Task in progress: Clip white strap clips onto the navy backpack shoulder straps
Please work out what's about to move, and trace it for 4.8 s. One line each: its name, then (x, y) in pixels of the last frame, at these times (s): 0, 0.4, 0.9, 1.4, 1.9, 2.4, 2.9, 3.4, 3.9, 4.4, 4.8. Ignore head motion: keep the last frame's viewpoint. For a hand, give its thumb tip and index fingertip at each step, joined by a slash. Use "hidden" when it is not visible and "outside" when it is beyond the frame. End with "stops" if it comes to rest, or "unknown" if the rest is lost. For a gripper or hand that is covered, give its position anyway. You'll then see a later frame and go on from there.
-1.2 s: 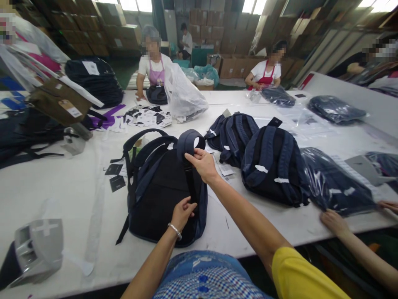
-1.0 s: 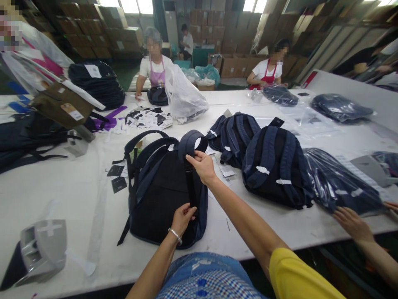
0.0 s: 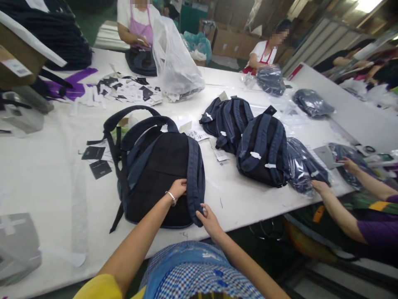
navy backpack with black back panel: (163, 176) (164, 176) (171, 175) (172, 176) (171, 179) stops
white strap clip: hidden hidden hidden (210, 180) (215, 181) (209, 194) (207, 195) (200, 197) (192, 198) (185, 199) (185, 200)
left hand: (194, 187)/(193, 183) (183, 192)/(181, 188) (198, 195)/(196, 194) (196, 195)/(192, 190) (195, 195)/(191, 193) (193, 195)/(190, 192) (193, 194)/(190, 192) (196, 195)/(189, 191) (197, 199)/(190, 194) (198, 200)/(191, 200) (194, 200)/(190, 198)
right hand: (197, 212)/(197, 207) (198, 212)/(195, 209) (201, 214)/(197, 214) (214, 184)/(213, 181) (219, 188)/(214, 187) (217, 196)/(212, 192) (212, 192)/(209, 194) (198, 197)/(193, 198) stops

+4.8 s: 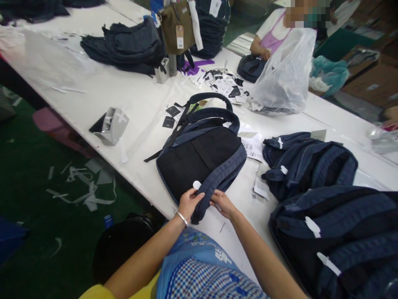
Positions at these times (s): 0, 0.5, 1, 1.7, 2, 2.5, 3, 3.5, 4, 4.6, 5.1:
left hand: (205, 193)/(202, 190) (203, 192)/(202, 187) (204, 192)/(203, 186) (203, 191)/(199, 181) (206, 193)/(204, 189) (203, 192)/(201, 186) (198, 186)/(198, 181) stops
right hand: (207, 194)/(205, 194) (218, 193)/(214, 194) (216, 191)/(213, 197) (210, 195)/(208, 197) (208, 194)/(205, 194) (213, 198)/(210, 194) (204, 187)/(201, 188) (203, 185)/(200, 187) (203, 185)/(198, 185) (200, 185)/(199, 187) (200, 187)/(199, 188)

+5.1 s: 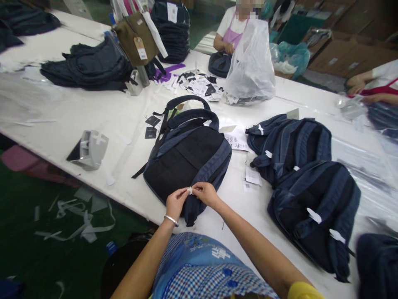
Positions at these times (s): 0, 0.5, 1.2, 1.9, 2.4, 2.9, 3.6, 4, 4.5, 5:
white strap clip: (190, 190) (192, 193) (190, 193) (194, 194) (196, 196) (200, 196) (202, 192) (199, 194) (193, 202) (193, 202)
left hand: (190, 191)/(189, 188) (190, 192)/(190, 192) (187, 193)/(187, 190) (197, 193)/(194, 189) (194, 201)/(193, 194) (195, 205)/(198, 190) (204, 193)/(209, 186) (204, 190)/(206, 185) (162, 152)/(169, 153) (126, 143)/(128, 143)
right hand: (191, 191)/(191, 192) (192, 192)/(194, 193) (193, 191)/(194, 195) (200, 198)/(202, 197) (202, 223)/(201, 221) (231, 189)/(228, 188) (199, 204)/(203, 203) (195, 204)/(199, 203) unknown

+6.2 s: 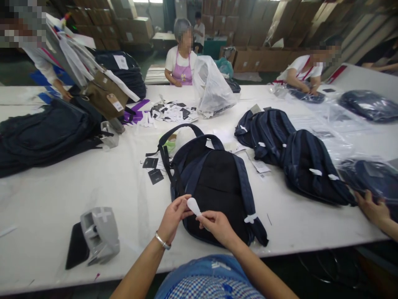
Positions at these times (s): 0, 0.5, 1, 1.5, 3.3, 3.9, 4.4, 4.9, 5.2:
white strap clip: (195, 209) (202, 204) (217, 185) (221, 199) (217, 177) (220, 192) stops
left hand: (187, 201)/(191, 197) (182, 196)/(180, 195) (199, 219)/(206, 216) (198, 179)/(202, 172) unknown
right hand: (198, 217)/(197, 225) (199, 200)/(197, 202) (219, 188)/(219, 180) (198, 163)/(197, 166) (201, 171)/(197, 171) (192, 206)/(195, 200) (194, 205)/(189, 205) (190, 209)/(190, 204) (186, 210)/(185, 203)

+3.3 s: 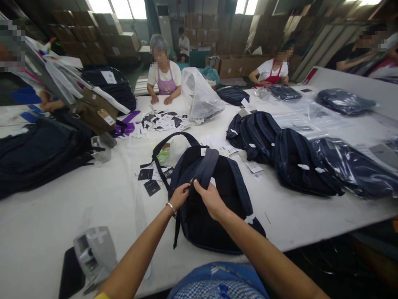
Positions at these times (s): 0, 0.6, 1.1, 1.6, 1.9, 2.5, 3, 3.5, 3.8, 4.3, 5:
navy backpack with black back panel: (213, 199) (209, 196) (208, 196) (209, 196) (210, 193) (220, 194) (217, 197) (210, 196) (209, 196) (212, 197) (209, 197)
white strap clip: (213, 183) (218, 197) (218, 197) (218, 197) (218, 197) (218, 197) (218, 197) (218, 197) (215, 193) (222, 196) (203, 202)
right hand: (196, 179)/(193, 178) (191, 214)/(194, 208) (192, 213)/(188, 214) (189, 217)/(189, 213) (186, 220)/(184, 212) (196, 209)/(191, 206) (195, 213)/(191, 209) (200, 203)/(198, 210) (216, 191)/(218, 190) (222, 192)/(220, 192) (197, 222)/(196, 223)

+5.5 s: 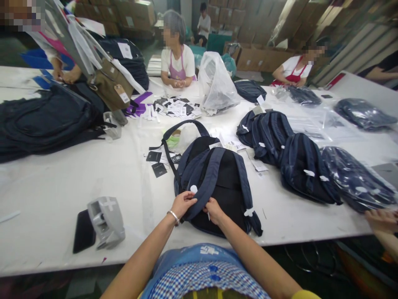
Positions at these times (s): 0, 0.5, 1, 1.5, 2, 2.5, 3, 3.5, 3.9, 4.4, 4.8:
left hand: (199, 200)/(196, 195) (197, 200)/(196, 195) (196, 200)/(196, 193) (195, 194)/(195, 192) (196, 195)/(196, 192) (195, 193)/(197, 194) (193, 192)/(196, 194) (194, 190)/(196, 193) (195, 191)/(196, 194) (195, 189)/(196, 191) (202, 196)/(202, 194)
right hand: (201, 202)/(200, 201) (201, 202)/(202, 202) (204, 201)/(202, 200) (200, 194)/(198, 196) (198, 195)/(198, 195) (200, 197)/(199, 198) (202, 197)/(198, 201) (203, 195)/(198, 198) (204, 198)/(201, 192) (204, 197)/(199, 198) (209, 199)/(210, 198)

